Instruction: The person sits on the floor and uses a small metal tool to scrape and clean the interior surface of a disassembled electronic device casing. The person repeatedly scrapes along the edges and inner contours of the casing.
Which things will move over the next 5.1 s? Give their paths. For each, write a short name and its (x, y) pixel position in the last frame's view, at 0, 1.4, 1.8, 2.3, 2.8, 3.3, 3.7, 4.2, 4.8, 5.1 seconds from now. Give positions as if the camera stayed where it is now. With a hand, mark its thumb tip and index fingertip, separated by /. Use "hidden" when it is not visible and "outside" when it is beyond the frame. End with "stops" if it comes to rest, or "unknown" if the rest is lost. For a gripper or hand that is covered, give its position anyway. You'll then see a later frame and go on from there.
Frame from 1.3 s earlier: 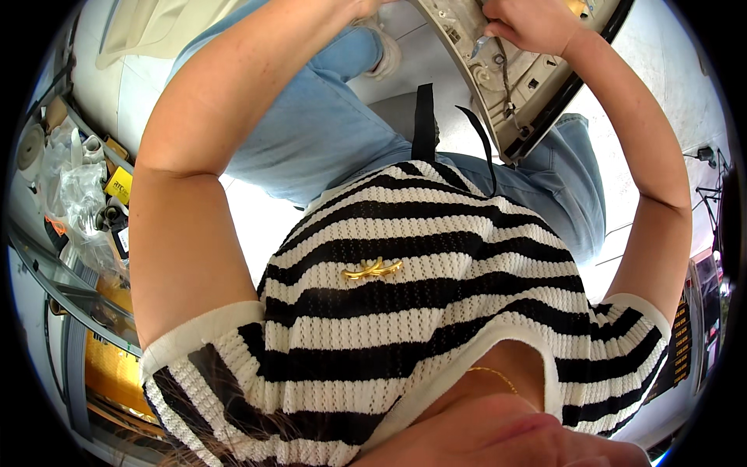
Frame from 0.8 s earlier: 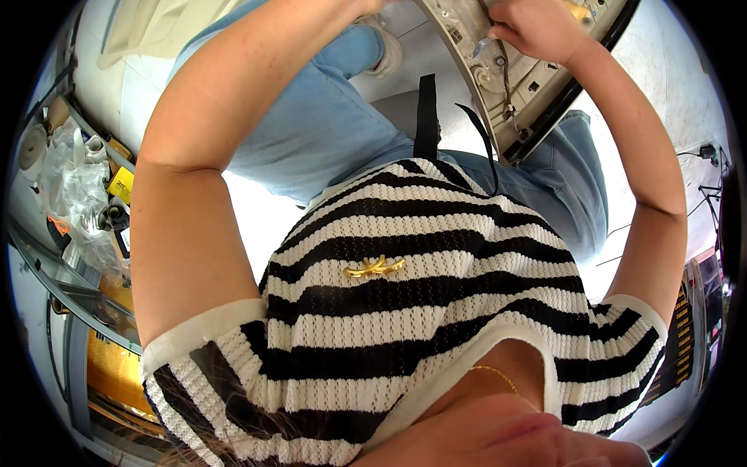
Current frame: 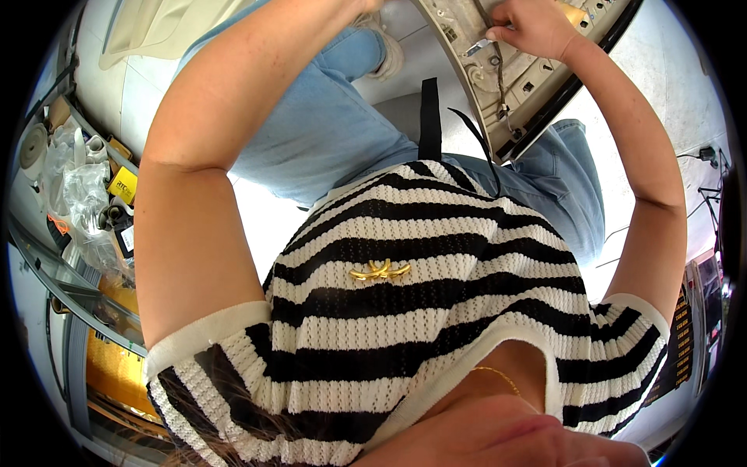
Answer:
small metal scraping tool: (481, 46) (485, 47) (480, 43) (481, 44) (484, 46) (485, 44) (480, 38) (484, 43) (463, 41) (470, 46)
right hand: (495, 31)/(511, 29) (499, 37)/(516, 36) (494, 33)/(510, 28) (498, 35)/(511, 28) (501, 37)/(517, 35) (502, 34)/(515, 31) (494, 30)/(508, 20) (503, 33)/(517, 27) (473, 25)/(486, 19) (486, 37)/(502, 33)

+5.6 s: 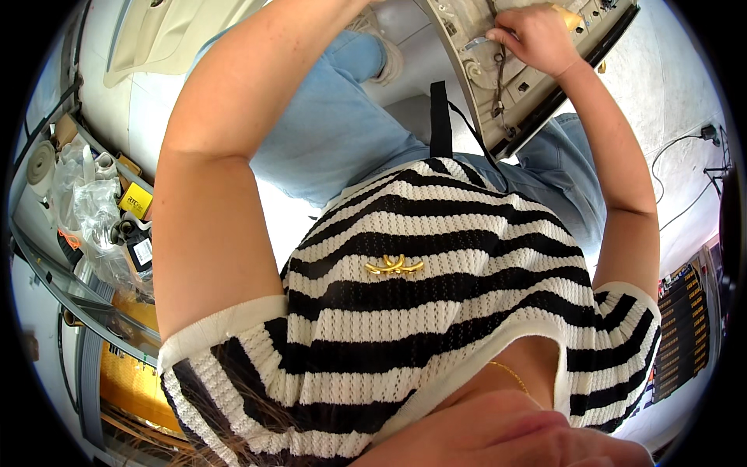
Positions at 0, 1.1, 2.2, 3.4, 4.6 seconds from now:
beige plastic door panel with yellow foam blocks: (519, 58) (522, 30) (523, 39) outside outside
small metal scraping tool: (482, 40) (532, 39) (649, 115) (592, 61) (506, 2)
left hand: outside outside outside outside (447, 69)/(440, 62)
right hand: (489, 32)/(505, 27) (506, 47)/(508, 55) (638, 92)/(631, 91) (562, 41)/(560, 43) (482, 9)/(495, 10)

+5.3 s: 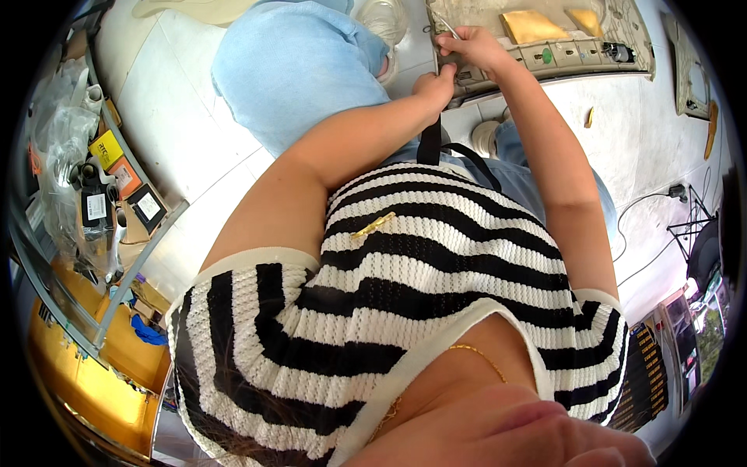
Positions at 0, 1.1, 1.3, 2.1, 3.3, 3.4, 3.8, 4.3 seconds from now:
beige plastic door panel with yellow foam blocks: (537, 18) (534, 24) (535, 23) (533, 27) (547, 46) (541, 46) stops
small metal scraping tool: (449, 29) (499, 64) (496, 63) (490, 60) (522, 46) (510, 47) (476, 60) (478, 60)
left hand: (455, 66)/(445, 84) (464, 77)/(452, 93) (461, 78)/(451, 89) (465, 94)/(442, 84) (446, 96)/(428, 82) (440, 86)/(424, 79) (431, 72)/(413, 73) (435, 77)/(415, 74)
right hand: (440, 41)/(441, 46) (507, 66)/(512, 65) (505, 67)/(510, 66) (500, 60)/(510, 55) (527, 57)/(531, 49) (525, 56)/(523, 49) (491, 58)/(499, 58) (486, 57)/(495, 53)

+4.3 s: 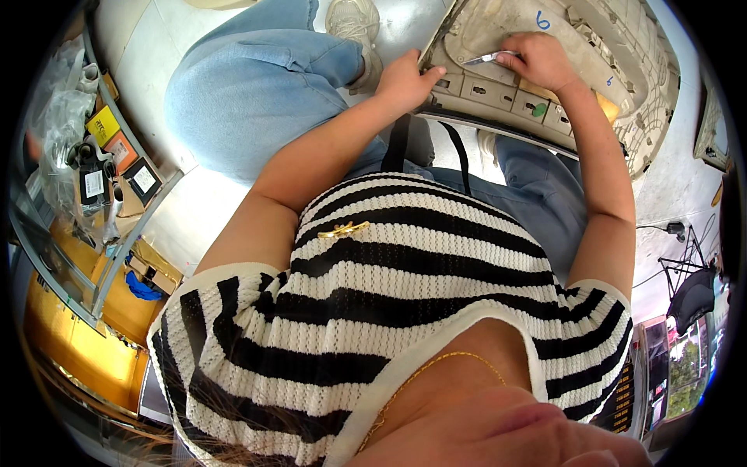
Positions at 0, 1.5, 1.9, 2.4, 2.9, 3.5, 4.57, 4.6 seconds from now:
left hand: (443, 70)/(422, 64) (444, 91)/(419, 67) (446, 93)/(422, 67) (445, 87)/(419, 61) (444, 90)/(420, 66) (445, 94)/(420, 68) stops

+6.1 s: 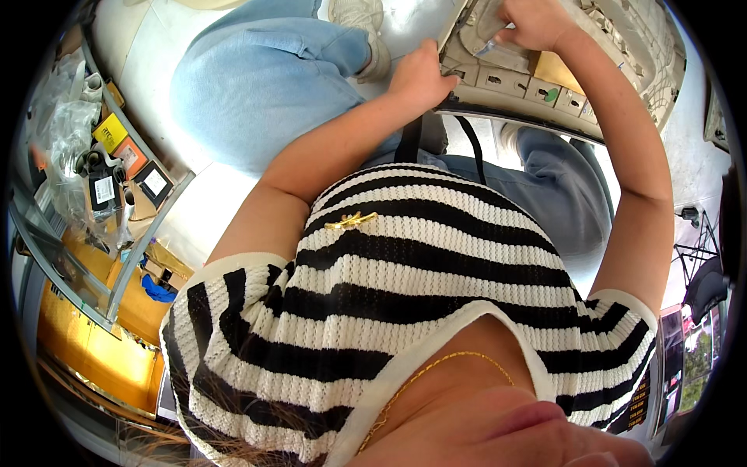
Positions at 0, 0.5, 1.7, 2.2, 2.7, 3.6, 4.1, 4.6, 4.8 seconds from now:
small metal scraping tool: (490, 44) (496, 46) (499, 46) (504, 40) (506, 38) (492, 34) stops
right hand: (504, 38)/(519, 26) (507, 40)/(524, 34) (512, 44)/(530, 35) (516, 46)/(526, 37) (522, 36)/(524, 33) (509, 30)/(517, 28) (514, 37)/(518, 33) stops

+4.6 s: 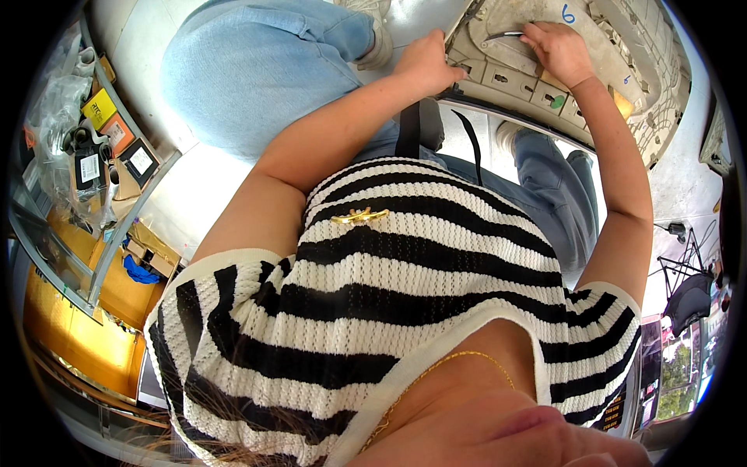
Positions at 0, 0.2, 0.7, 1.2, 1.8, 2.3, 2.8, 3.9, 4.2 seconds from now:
beige plastic door panel with yellow foam blocks: (572, 47) (571, 46) (569, 46) (572, 51) (573, 53) (573, 53) (573, 52) (574, 56) (579, 61)
small metal scraping tool: (507, 35) (507, 36) (514, 46) (507, 54) (511, 53) (510, 54) (512, 54) (510, 58) (514, 64)
right hand: (527, 36)/(533, 33) (528, 39)/(534, 37) (530, 56)/(537, 57) (521, 65)/(526, 67) (523, 66)/(529, 71) (523, 66)/(528, 70) (523, 67)/(530, 72) (518, 76)/(527, 81) (521, 82)/(529, 87)

